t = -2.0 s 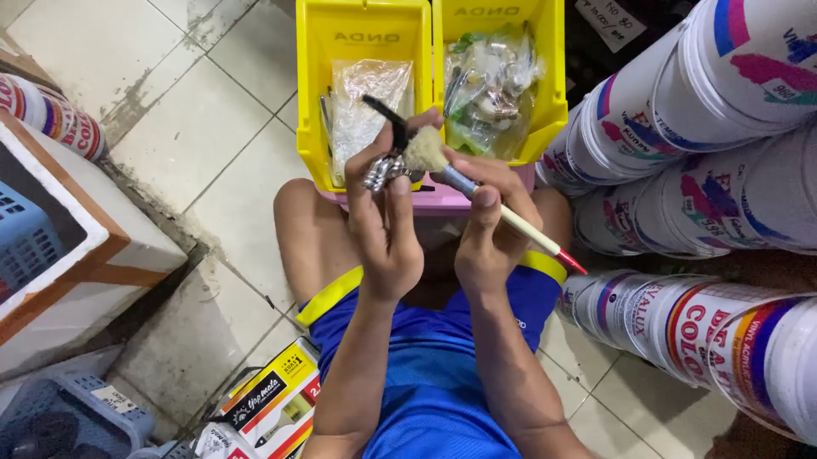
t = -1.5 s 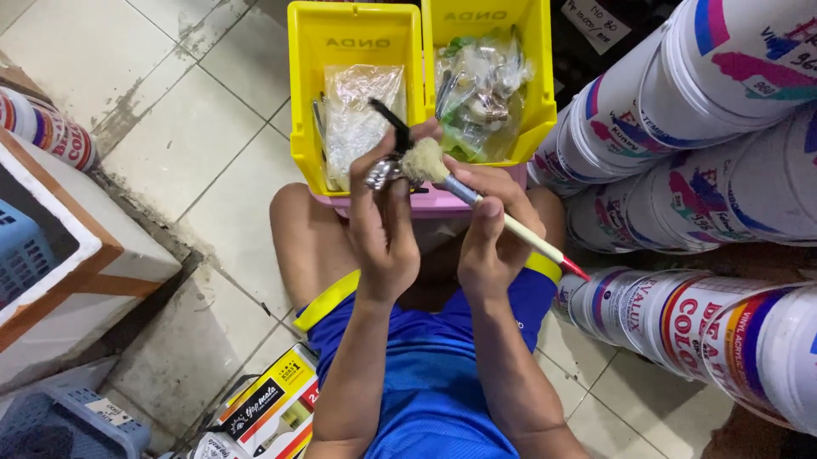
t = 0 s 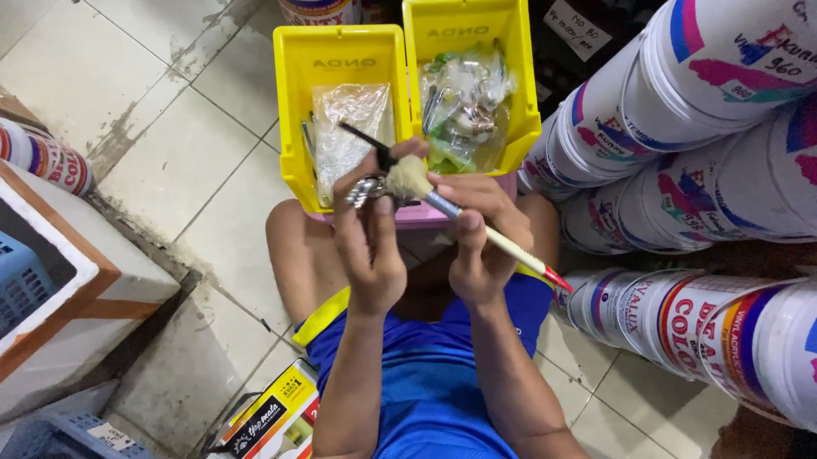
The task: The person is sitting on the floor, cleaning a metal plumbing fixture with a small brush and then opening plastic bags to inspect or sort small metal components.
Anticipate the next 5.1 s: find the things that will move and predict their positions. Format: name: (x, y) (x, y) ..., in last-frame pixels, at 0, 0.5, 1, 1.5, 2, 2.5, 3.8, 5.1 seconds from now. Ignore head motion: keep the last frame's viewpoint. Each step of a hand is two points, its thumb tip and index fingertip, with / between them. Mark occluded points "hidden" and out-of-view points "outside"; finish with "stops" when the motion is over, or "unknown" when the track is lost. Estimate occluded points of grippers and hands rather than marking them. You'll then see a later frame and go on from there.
chrome faucet with black lever: (382, 180) (387, 175) (396, 168) (403, 179) (422, 170) (412, 177) (396, 179) (390, 170)
paintbrush with red-tipped handle: (475, 227) (479, 210) (457, 227) (466, 224) (498, 210) (500, 187) (531, 198) (481, 218)
left hand: (383, 196)/(382, 155) (395, 192)/(381, 150) (401, 198)/(405, 156) (407, 186)/(406, 152) (420, 187)/(422, 154) (410, 189)/(414, 164) (406, 190)/(394, 174) (397, 186)/(374, 166)
right hand: (469, 209)/(435, 187) (472, 190)/(442, 173) (446, 215)/(419, 190) (444, 208)/(430, 182) (477, 192)/(474, 160) (480, 171)/(453, 167) (522, 184)/(485, 171) (461, 214)/(441, 190)

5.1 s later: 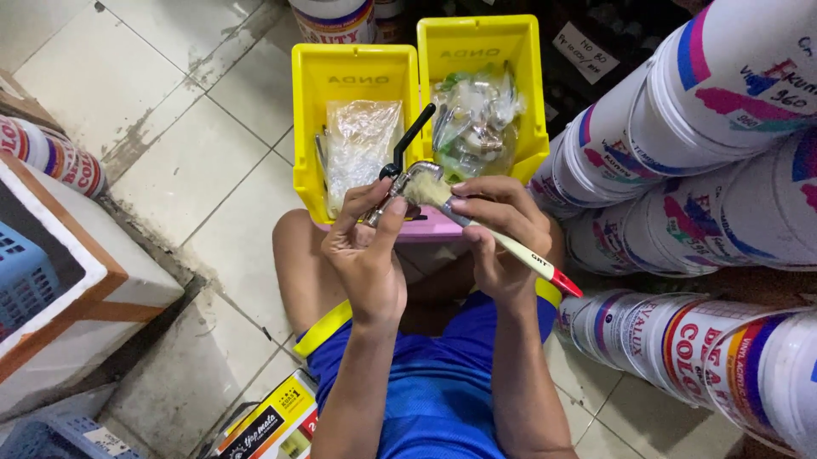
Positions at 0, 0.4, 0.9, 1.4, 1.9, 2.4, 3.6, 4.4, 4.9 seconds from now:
chrome faucet with black lever: (401, 182) (411, 176) (419, 165) (411, 148) (405, 150) (411, 158) (420, 171) (402, 165) (396, 152)
paintbrush with red-tipped handle: (488, 232) (507, 207) (545, 160) (489, 183) (477, 205) (480, 199) (501, 170) (507, 190) (473, 191)
left hand: (407, 198)/(386, 178) (410, 197)/(390, 172) (426, 187)/(410, 167) (422, 174)/(409, 156) (420, 176)/(400, 166) (421, 184)/(385, 178) (424, 197)/(388, 160) (416, 184)/(388, 148) (407, 177)/(376, 163)
right hand: (469, 228)/(450, 204) (492, 209)/(471, 197) (530, 159)/(530, 152) (459, 187)/(457, 193) (442, 204)/(441, 222) (442, 185)/(438, 167) (509, 179)/(503, 154) (474, 191)/(465, 189) (448, 187)/(431, 173)

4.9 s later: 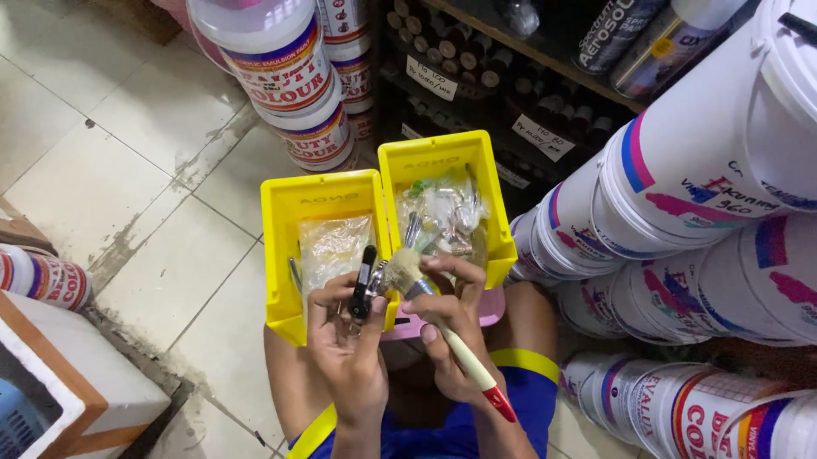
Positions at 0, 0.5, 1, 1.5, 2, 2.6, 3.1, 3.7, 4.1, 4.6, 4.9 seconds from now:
chrome faucet with black lever: (373, 284) (372, 295) (392, 324) (396, 334) (379, 303) (400, 346) (406, 368) (379, 315) (378, 308) (379, 310) (383, 318)
paintbrush with red-tipped handle: (444, 326) (449, 322) (462, 302) (486, 283) (456, 342) (476, 372) (484, 304) (445, 390) (450, 364) (483, 332) (486, 363)
left hand: (384, 307)/(355, 297) (386, 303)/(358, 287) (400, 340)/(380, 309) (402, 361)/(395, 319) (391, 311)/(375, 282) (404, 369)/(391, 330) (414, 390)/(408, 353) (395, 320)/(384, 295) (389, 319)/(371, 293) (380, 324)/(363, 298) (391, 330)/(367, 306)
right hand: (420, 325)/(404, 310) (433, 336)/(421, 330) (480, 309)/(458, 283) (482, 299)/(468, 286) (419, 330)/(425, 301) (489, 397)/(462, 391) (496, 313)/(480, 290) (409, 372)/(410, 337) (421, 362)/(439, 342) (458, 330)/(451, 312) (465, 361)/(455, 331)

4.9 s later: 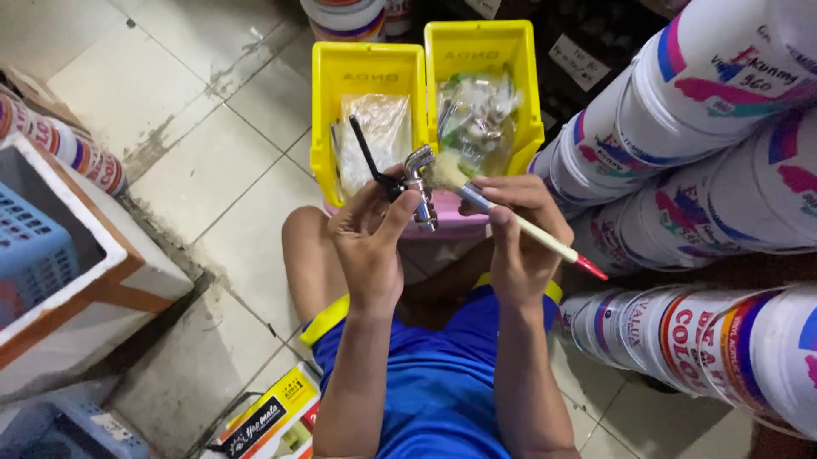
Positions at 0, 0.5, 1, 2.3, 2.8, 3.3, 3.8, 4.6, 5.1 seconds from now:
chrome faucet with black lever: (411, 182) (398, 197) (415, 224) (498, 180) outside (411, 33) (409, 31) (428, 46) (429, 21)
paintbrush with red-tipped handle: (511, 218) (498, 249) (511, 259) (611, 241) outside (500, 65) (508, 80) (518, 70) (518, 66)
left hand: (417, 195)/(397, 171) (396, 211)/(385, 184) (424, 235)/(413, 210) (516, 197)/(509, 171) outside (413, 44)/(410, 26) (412, 42)/(410, 20) (425, 67)/(429, 43) (429, 35)/(430, 7)
right hand: (493, 207)/(482, 195) (487, 239)/(467, 227) (511, 253)/(490, 237) (628, 231)/(586, 216) outside (474, 53)/(464, 65) (476, 76)/(468, 79) (491, 59)/(480, 55) (490, 54)/(478, 53)

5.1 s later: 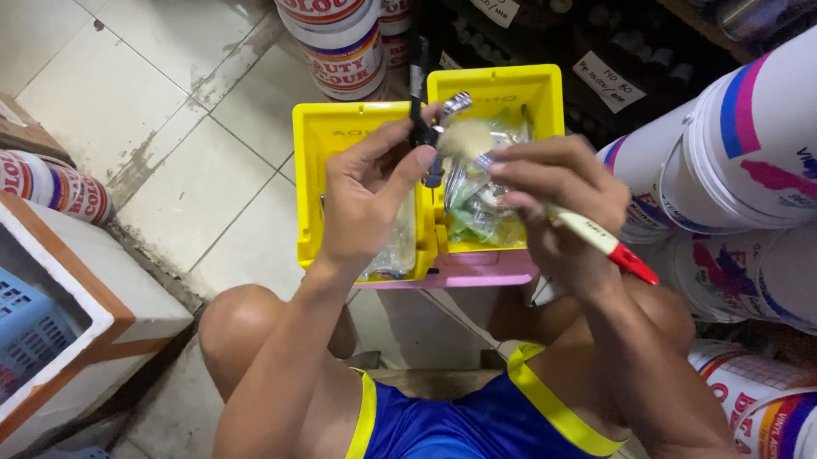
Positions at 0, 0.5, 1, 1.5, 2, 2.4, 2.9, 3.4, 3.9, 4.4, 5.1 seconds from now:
chrome faucet with black lever: (430, 133) (428, 141) (427, 130) (440, 130) (459, 146) (429, 130) (465, 147) (444, 143) (438, 155) (405, 127) (440, 138)
paintbrush with red-tipped handle: (541, 204) (532, 206) (522, 208) (547, 202) (568, 220) (535, 211) (581, 202) (566, 195) (561, 182) (524, 186) (554, 161)
left hand: (431, 152)/(431, 112) (430, 172)/(427, 127) (423, 162)/(419, 112) (443, 170)/(431, 118) (460, 185)/(454, 135) (434, 169)/(419, 118) (469, 186)/(464, 140) (451, 180)/(442, 130) (446, 192)/(442, 155) (411, 160)/(395, 114) (447, 171)/(440, 132)
right hand: (508, 194)/(491, 172) (494, 197)/(484, 180) (480, 201)/(472, 189) (511, 188)/(499, 172) (549, 206)/(539, 180) (495, 190)/(491, 173) (555, 182)/(547, 159) (533, 169)/(521, 156) (536, 163)/(522, 142) (490, 168)/(477, 160) (544, 157)/(528, 128)

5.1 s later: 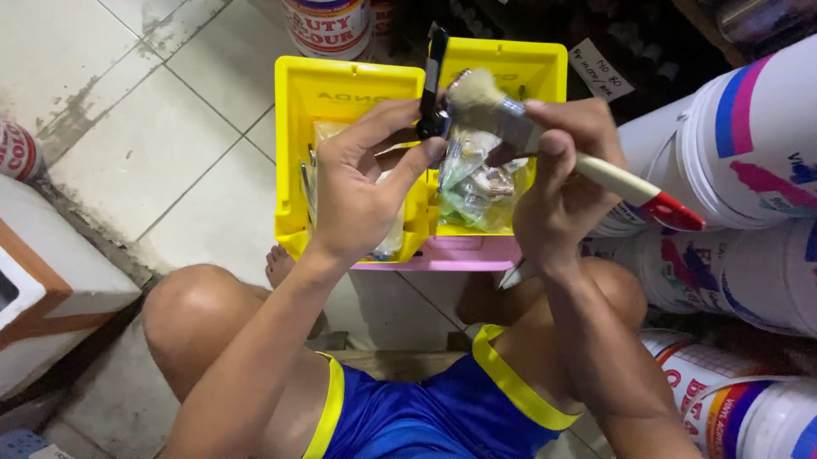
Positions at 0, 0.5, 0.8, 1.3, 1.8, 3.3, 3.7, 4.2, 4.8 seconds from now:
chrome faucet with black lever: (437, 115) (431, 108) (438, 110) (432, 108) (435, 108) (439, 128) (456, 143) (494, 191) (492, 192)
paintbrush with red-tipped handle: (562, 150) (554, 159) (604, 123) (617, 130) (583, 162) (664, 151) (586, 165) (581, 189) (567, 182)
left hand: (441, 152)/(438, 107) (432, 143)/(429, 94) (435, 149)/(433, 98) (429, 147)/(421, 99) (430, 145)/(426, 94) (425, 173)/(419, 114) (445, 187)/(445, 126) (482, 227)/(492, 176) (478, 222)/(482, 178)
right hand: (554, 145)/(535, 112) (534, 150)/(522, 115) (610, 120)/(611, 77) (622, 127)/(618, 86) (570, 158)/(575, 117) (662, 147)/(666, 118) (567, 153)/(553, 134) (516, 179)/(522, 162) (520, 166)/(504, 169)

